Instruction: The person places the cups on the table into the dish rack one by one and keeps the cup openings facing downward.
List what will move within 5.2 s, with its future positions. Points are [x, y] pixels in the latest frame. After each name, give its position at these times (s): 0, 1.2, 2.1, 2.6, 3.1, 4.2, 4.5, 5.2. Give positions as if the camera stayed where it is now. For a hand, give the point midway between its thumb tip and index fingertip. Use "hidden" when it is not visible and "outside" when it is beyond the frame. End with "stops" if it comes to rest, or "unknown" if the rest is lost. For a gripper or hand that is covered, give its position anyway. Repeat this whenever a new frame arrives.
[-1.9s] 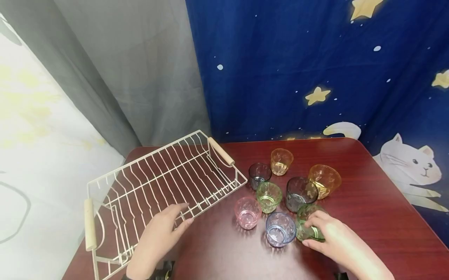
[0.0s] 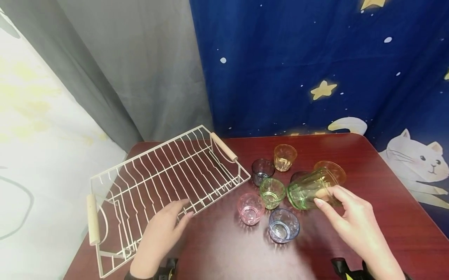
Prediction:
large green glass cup: [311, 189] [263, 193] [258, 199] [253, 199] [237, 201] [185, 190] [173, 186] [146, 185]
left hand: [195, 206] [243, 197] [245, 195] [238, 193] [229, 191] [177, 174] [166, 170] [141, 170]
right hand: [319, 201] [276, 200] [268, 206] [264, 212] [266, 221] [277, 235] [278, 236] [280, 237]

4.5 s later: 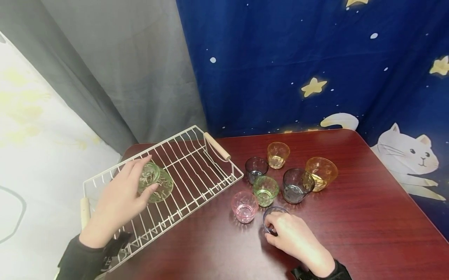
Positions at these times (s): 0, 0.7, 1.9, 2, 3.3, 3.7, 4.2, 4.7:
large green glass cup: [155, 182] [133, 183] [122, 188] [122, 189] [115, 191] stops
blue glass cup: [274, 220] [274, 220] [274, 220] [274, 220] [279, 202] [273, 196] [265, 194] [253, 198]
left hand: [158, 170] [133, 171] [121, 179] [121, 179] [124, 166] [139, 168] [159, 174] [186, 186]
right hand: [272, 232] [274, 233] [274, 234] [275, 234] [278, 211] [279, 204] [274, 203] [264, 206]

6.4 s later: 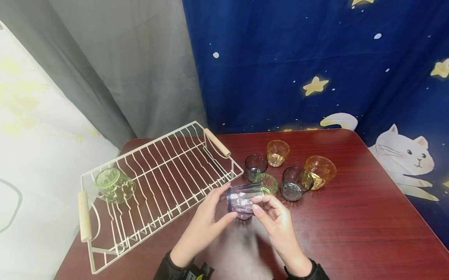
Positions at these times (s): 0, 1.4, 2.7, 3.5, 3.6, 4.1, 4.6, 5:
blue glass cup: [245, 198] [237, 195] [197, 176] [169, 164] [163, 162] [151, 163] [149, 167] [148, 167]
left hand: [238, 198] [230, 190] [195, 167] [168, 152] [163, 151] [152, 151] [149, 156] [147, 158]
right hand: [257, 205] [252, 210] [241, 209] [238, 214] stops

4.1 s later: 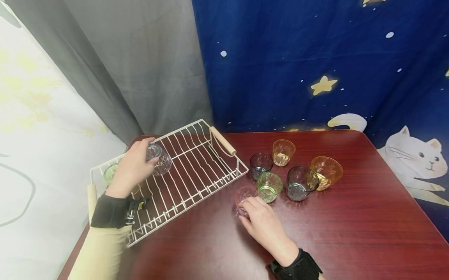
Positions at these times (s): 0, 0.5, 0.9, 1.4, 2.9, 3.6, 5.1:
pink glass cup: [246, 202] [246, 202] [246, 202] [246, 202] [250, 194] [251, 190] [246, 193]
left hand: [158, 148] [156, 153] [154, 154] [153, 155] [169, 151] [193, 163] [239, 190]
right hand: [243, 212] [244, 211] [243, 210] [242, 210] [250, 203] [260, 200] [262, 203]

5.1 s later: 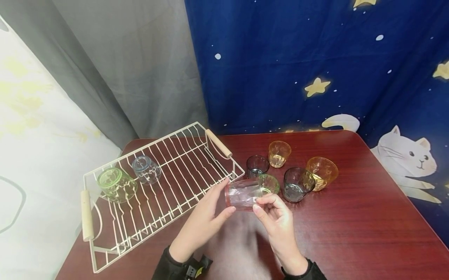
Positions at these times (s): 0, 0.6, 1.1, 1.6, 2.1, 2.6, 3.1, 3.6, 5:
pink glass cup: [243, 194] [242, 195] [239, 195] [232, 192] [215, 180] [197, 164] [187, 151] [182, 148] [171, 156]
left hand: [236, 193] [235, 192] [230, 187] [227, 181] [213, 167] [198, 152] [190, 140] [184, 136] [173, 146]
right hand: [259, 205] [258, 206] [254, 207] [249, 210] [252, 204] [258, 191] [260, 189] [259, 194] [260, 196]

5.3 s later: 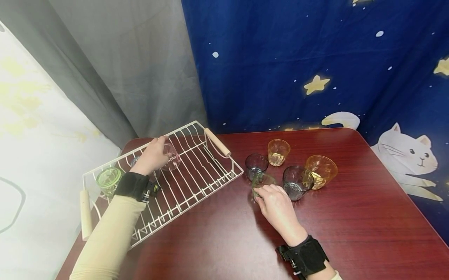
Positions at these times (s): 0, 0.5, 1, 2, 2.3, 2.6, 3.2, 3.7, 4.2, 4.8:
small green glass cup: [262, 187] [262, 189] [260, 187] [253, 186] [250, 186] [249, 186] [246, 187] [245, 187] [244, 188] [240, 184]
left hand: [172, 145] [173, 145] [174, 140] [197, 149] [208, 163] [220, 172] [238, 185] [239, 185] [237, 180] [239, 172]

